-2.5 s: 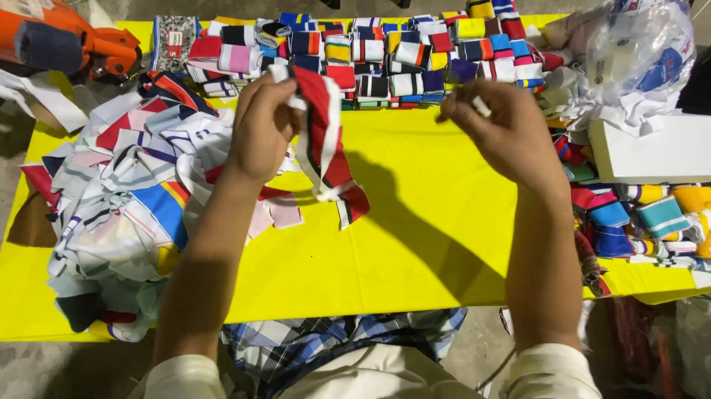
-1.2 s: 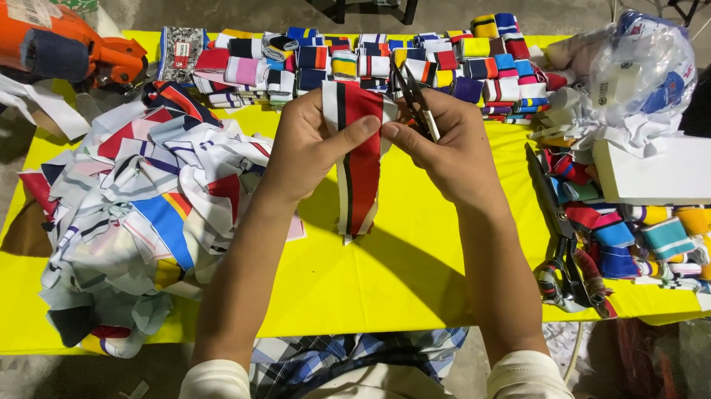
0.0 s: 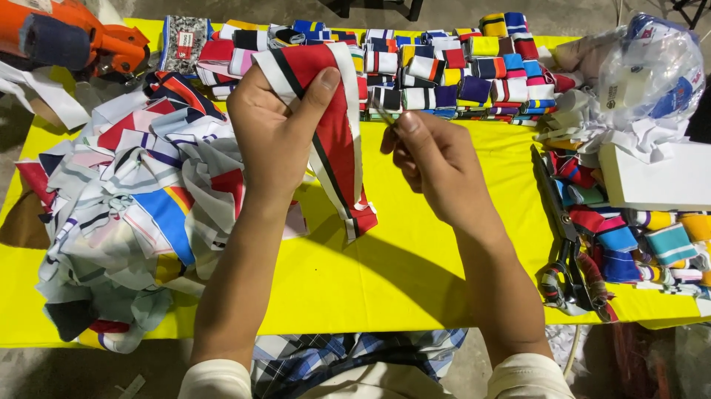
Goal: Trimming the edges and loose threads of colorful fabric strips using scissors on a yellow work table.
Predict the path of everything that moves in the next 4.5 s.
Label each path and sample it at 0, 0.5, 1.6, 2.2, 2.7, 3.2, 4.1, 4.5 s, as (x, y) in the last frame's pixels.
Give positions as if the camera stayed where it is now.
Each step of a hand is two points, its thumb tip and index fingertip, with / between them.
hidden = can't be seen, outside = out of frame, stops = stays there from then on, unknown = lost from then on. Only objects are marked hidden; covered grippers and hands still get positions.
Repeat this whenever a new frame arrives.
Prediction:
red, white and black striped fabric strip: (333, 127) (346, 130) (352, 101) (351, 103) (352, 104) (359, 108) stops
left hand: (333, 75)/(319, 63) (350, 82)/(336, 66) (375, 107)/(339, 60) (374, 109)/(339, 59) (376, 110)/(343, 59) (383, 118)/(352, 66) (380, 116)/(348, 61) (384, 119)/(353, 66)
right hand: (408, 120)/(386, 156) (389, 118)/(387, 155) (398, 119)/(387, 153) (397, 120)/(394, 156) (397, 121)/(392, 159) (400, 120)/(395, 157) (409, 115)/(393, 161) (405, 117)/(397, 160)

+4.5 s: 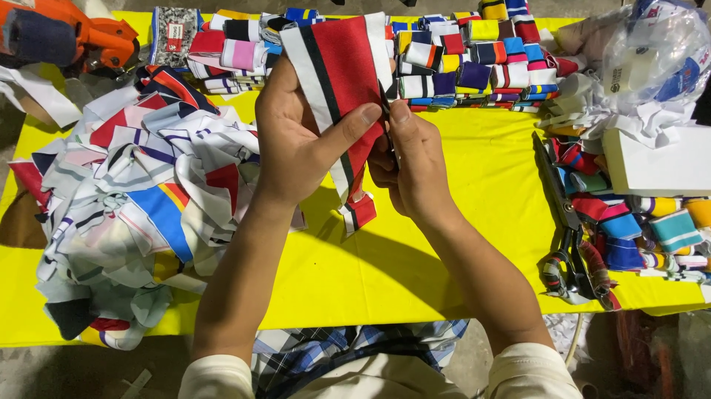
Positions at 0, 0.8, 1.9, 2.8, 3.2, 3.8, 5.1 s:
red, white and black striped fabric strip: (350, 98) (354, 101) (359, 101) (367, 108) (372, 112) (381, 116) (314, 123)
small black-bladed thread snips: (389, 120) (394, 116) (393, 114) (402, 111) (407, 112) (414, 106) (488, 64)
left hand: (375, 108)/(341, 53) (379, 112)/(348, 55) (380, 116)/(348, 54) (391, 122)/(361, 56) (395, 128)/(368, 57) (402, 135)/(381, 61) (313, 82)/(303, 34)
right hand: (398, 106)/(391, 151) (404, 103)/(393, 151) (398, 103)/(401, 150) (405, 98)/(400, 143) (413, 96)/(409, 144) (418, 93)/(397, 130) (454, 78)/(443, 100)

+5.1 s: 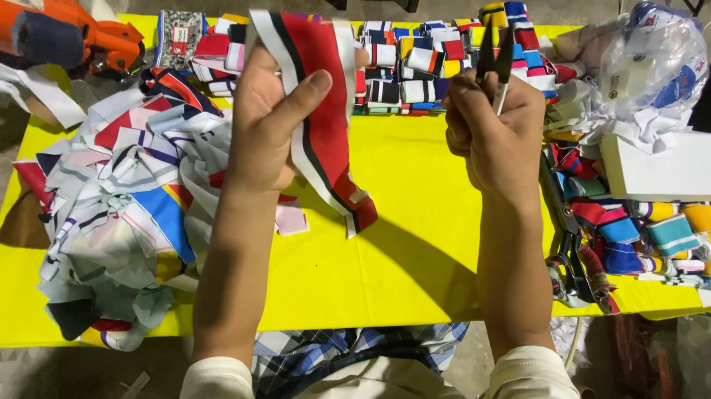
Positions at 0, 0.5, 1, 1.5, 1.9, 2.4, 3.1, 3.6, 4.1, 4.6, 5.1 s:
red, white and black striped fabric strip: (324, 122) (364, 131) (343, 104) (336, 115) (370, 161) (390, 183) (337, 180) (337, 178) (324, 165) (326, 171) (328, 172)
small black-bladed thread snips: (494, 67) (414, 93) (416, 101) (427, 120) (441, 119) (432, 105) (366, 156) (365, 160) (351, 173) (353, 179) (363, 188)
left hand: (325, 82)/(315, 36) (361, 93)/(364, 115) (338, 78)/(308, 19) (324, 86)/(293, 32) (382, 132)/(361, 147) (393, 173)/(405, 173) (322, 141)/(314, 131) (327, 143)/(317, 136) (312, 140)/(306, 102) (321, 153)/(312, 108) (328, 158)/(314, 105)
right hand: (461, 80)/(449, 101) (384, 125)/(382, 121) (383, 137)/(382, 148) (388, 130)/(383, 109) (398, 141)/(400, 134) (405, 128)/(400, 105) (372, 143)/(366, 177) (373, 164)/(357, 173) (366, 183)/(359, 191) (364, 189)/(362, 198) (367, 187)/(356, 191)

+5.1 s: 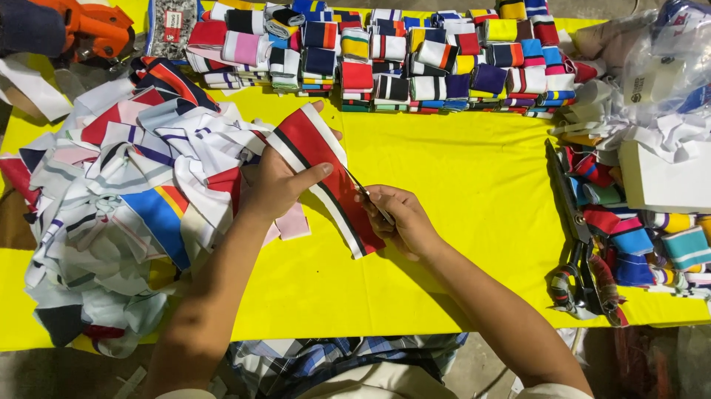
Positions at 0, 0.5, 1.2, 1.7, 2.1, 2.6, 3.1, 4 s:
left hand: (331, 168)/(317, 110) (344, 181)/(332, 122) (354, 189)/(343, 128) (355, 189)/(344, 129) (357, 190)/(353, 139) (343, 178)/(335, 145) (332, 166)/(319, 142) (349, 170)/(336, 148)
right hand: (372, 197)/(360, 200) (375, 195)/(359, 200) (376, 197)/(364, 202) (376, 195)/(365, 206) (374, 197)/(366, 209) (376, 182)/(374, 210) (372, 186)/(375, 224) (374, 177)/(367, 219)

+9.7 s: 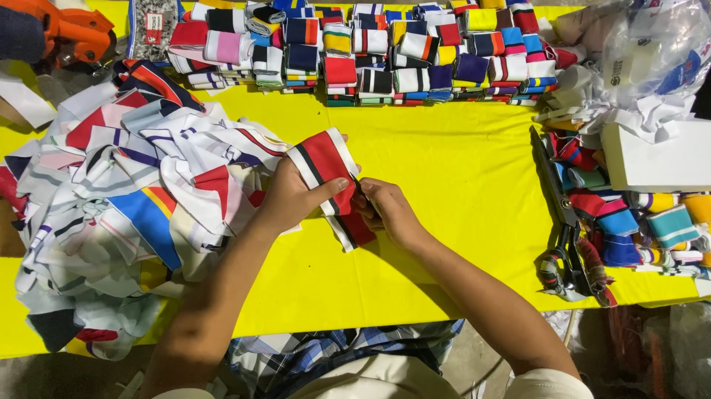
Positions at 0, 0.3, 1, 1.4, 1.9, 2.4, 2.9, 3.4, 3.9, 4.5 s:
red, white and black striped fabric strip: (334, 180) (334, 180) (334, 180) (337, 184) (338, 185) (338, 183) (336, 183) (346, 192) (326, 174) (352, 194)
small black-bladed thread snips: (364, 194) (363, 192) (366, 196) (367, 196) (365, 193) (364, 193) (364, 194) (365, 181) (364, 183) (386, 175)
left hand: (353, 182)/(337, 149) (350, 184)/(334, 150) (345, 183)/(335, 151) (350, 190)/(345, 161) (348, 192)/(343, 164) (352, 190)/(344, 162) (353, 185)/(348, 152) (354, 202)/(352, 171) (336, 184)/(325, 124) (357, 186)/(358, 188)
right hand: (362, 188)/(359, 205) (362, 188)/(359, 205) (363, 190)/(359, 206) (362, 186)/(358, 204) (363, 185)/(359, 204) (363, 187)/(359, 206) (362, 188)/(357, 205) (365, 175)/(356, 192) (351, 190)/(350, 189) (357, 189)/(358, 173)

